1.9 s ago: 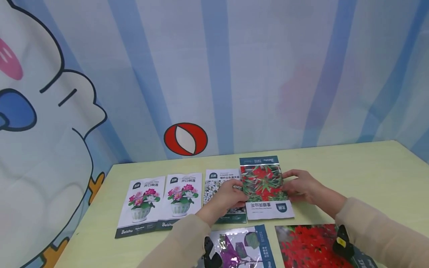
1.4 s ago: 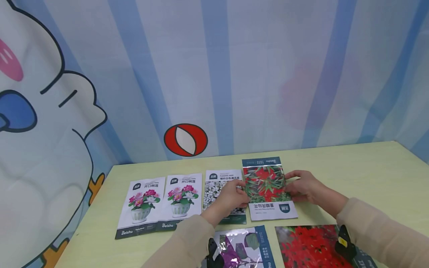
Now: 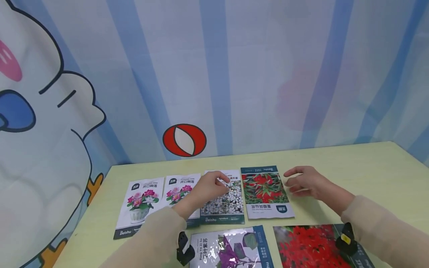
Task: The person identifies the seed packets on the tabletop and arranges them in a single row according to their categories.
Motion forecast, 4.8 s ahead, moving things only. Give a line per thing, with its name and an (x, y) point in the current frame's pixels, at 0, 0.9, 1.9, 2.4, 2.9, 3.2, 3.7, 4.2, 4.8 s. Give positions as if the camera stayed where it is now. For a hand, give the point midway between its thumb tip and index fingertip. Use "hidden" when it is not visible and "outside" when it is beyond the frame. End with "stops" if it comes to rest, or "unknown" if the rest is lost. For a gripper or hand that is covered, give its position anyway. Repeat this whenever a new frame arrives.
purple leaf seed packet: (230, 251) (230, 251) (230, 251) (229, 253) (226, 253) (227, 253) (237, 254) (248, 243) (251, 220)
left hand: (228, 182) (187, 221) (191, 231) (195, 232) (200, 229) (209, 220) (229, 214) (229, 208) (232, 201)
right hand: (279, 177) (280, 192) (260, 214) (253, 222) (251, 230) (247, 238) (241, 243) (248, 225) (249, 202)

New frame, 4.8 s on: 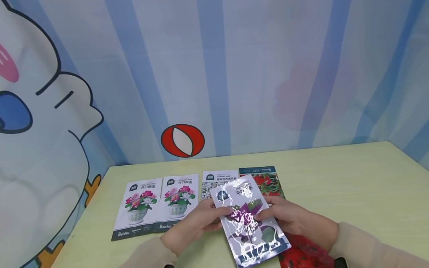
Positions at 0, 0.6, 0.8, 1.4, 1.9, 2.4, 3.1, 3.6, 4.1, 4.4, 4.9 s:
purple leaf seed packet: (249, 220) (261, 198) (267, 197) (289, 189) (301, 184) (307, 182) (309, 186) stops
large red salvia seed packet: (310, 254) (310, 254) (310, 254) (310, 254) (310, 254) (310, 254) (310, 254) (310, 254) (310, 254) (310, 254) (321, 251)
left hand: (231, 202) (247, 201) (252, 200) (272, 200) (282, 195) (286, 194) (294, 199) (287, 204) (258, 221) (259, 233) (263, 234)
right hand: (247, 203) (260, 188) (266, 186) (287, 180) (300, 175) (307, 174) (311, 177) (320, 182) (342, 205) (342, 216) (336, 218)

